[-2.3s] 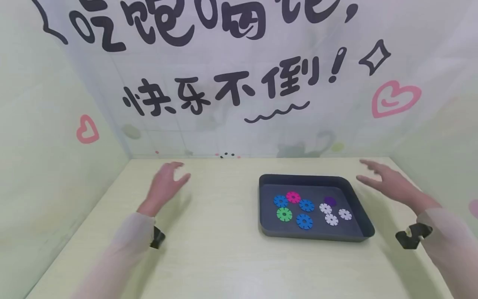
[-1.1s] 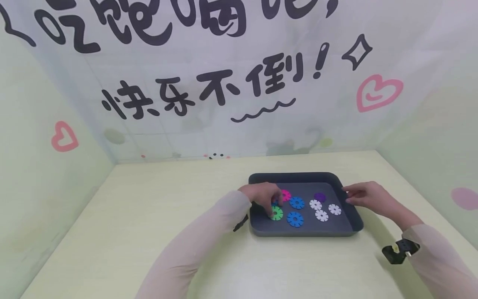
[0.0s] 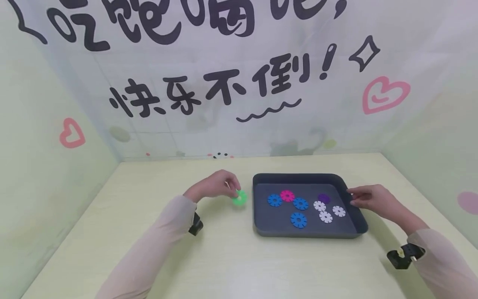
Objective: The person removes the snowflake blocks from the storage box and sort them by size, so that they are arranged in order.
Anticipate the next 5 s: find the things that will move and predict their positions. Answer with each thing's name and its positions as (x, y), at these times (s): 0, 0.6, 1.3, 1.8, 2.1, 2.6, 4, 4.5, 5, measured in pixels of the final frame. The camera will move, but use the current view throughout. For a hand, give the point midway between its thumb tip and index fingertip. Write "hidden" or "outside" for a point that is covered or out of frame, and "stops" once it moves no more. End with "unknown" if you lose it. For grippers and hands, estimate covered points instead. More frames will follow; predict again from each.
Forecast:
green snowflake block: (240, 199) (240, 209) stops
blue snowflake block: (275, 200) (275, 200) (275, 200) (278, 199) (278, 199) (249, 192) hidden (224, 209) (224, 209)
left hand: (239, 195) (239, 205) (271, 196) (279, 199) (277, 200) (249, 191) (270, 189) (296, 192) (294, 197)

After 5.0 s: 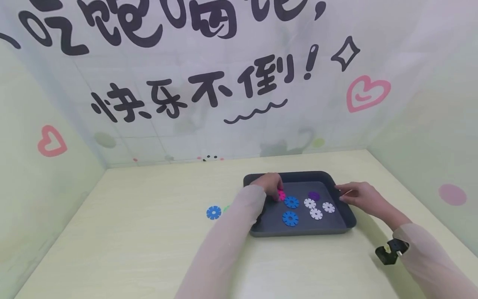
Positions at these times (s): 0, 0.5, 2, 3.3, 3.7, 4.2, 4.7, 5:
pink snowflake block: (280, 196) (274, 192) (197, 214) stops
blue snowflake block: (292, 202) (292, 202) (292, 202) (292, 202) (293, 203) (293, 202) (285, 196) (263, 187)
left hand: (283, 197) (275, 189) (196, 212) (290, 189) (295, 198) (296, 202) (286, 193) (263, 183)

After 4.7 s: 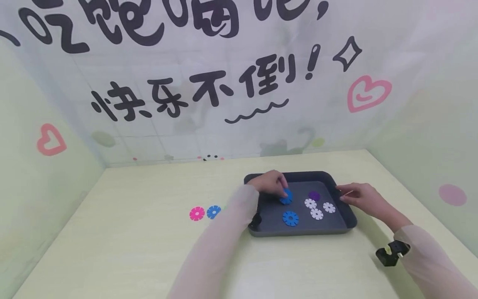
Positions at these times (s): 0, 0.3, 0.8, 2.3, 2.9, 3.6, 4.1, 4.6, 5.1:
blue snowflake block: (286, 196) (264, 187) (199, 200) (180, 215) stops
blue snowflake block: (291, 218) (291, 218) (291, 218) (291, 218) (291, 218) (292, 219) (291, 217) (268, 201) (185, 204)
left hand: (287, 192) (264, 183) (200, 197) (219, 198) (287, 205) (296, 218) (293, 217) (268, 198) (181, 202)

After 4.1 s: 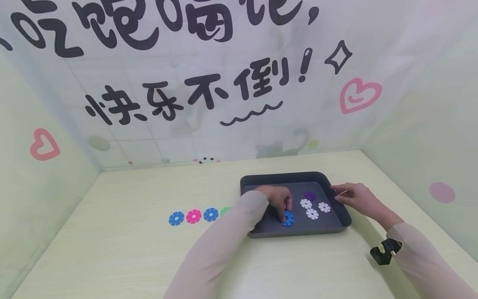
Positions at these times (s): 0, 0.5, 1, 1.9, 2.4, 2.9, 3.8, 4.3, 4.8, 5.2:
blue snowflake block: (287, 218) (264, 202) (181, 206) (158, 220) stops
small white snowflake block: (306, 203) (306, 203) (306, 203) (306, 203) (306, 203) (306, 203) (306, 204) (306, 203) (302, 202) (289, 199)
left hand: (288, 217) (264, 199) (178, 205) (157, 218) (193, 200) (272, 193) (306, 199) (307, 203) (302, 201) (290, 196)

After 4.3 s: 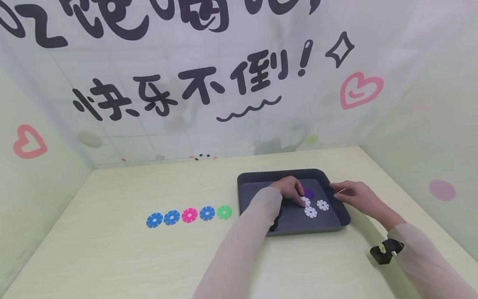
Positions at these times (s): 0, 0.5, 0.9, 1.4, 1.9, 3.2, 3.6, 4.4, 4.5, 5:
small white snowflake block: (305, 202) (301, 200) (288, 198) (261, 177) (196, 182) (137, 221) stops
left hand: (306, 202) (301, 200) (288, 195) (261, 174) (194, 181) (136, 219) (165, 201) (294, 202) (301, 204) (313, 211)

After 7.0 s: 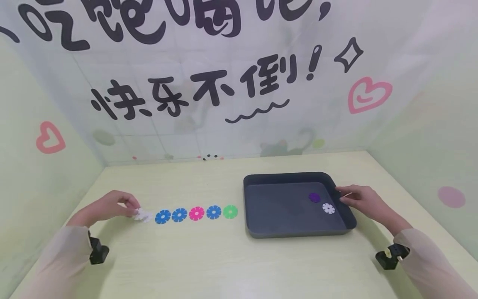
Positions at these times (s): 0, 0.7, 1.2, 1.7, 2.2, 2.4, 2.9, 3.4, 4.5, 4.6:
small purple snowflake block: (314, 198) (314, 198) (314, 198) (314, 198) (314, 198) (314, 198) (316, 197) (316, 198) (246, 184) (234, 185)
left hand: (137, 213) (130, 217) (136, 210) (209, 195) (284, 196) (295, 200) (313, 197) (319, 199) (247, 183) (234, 185)

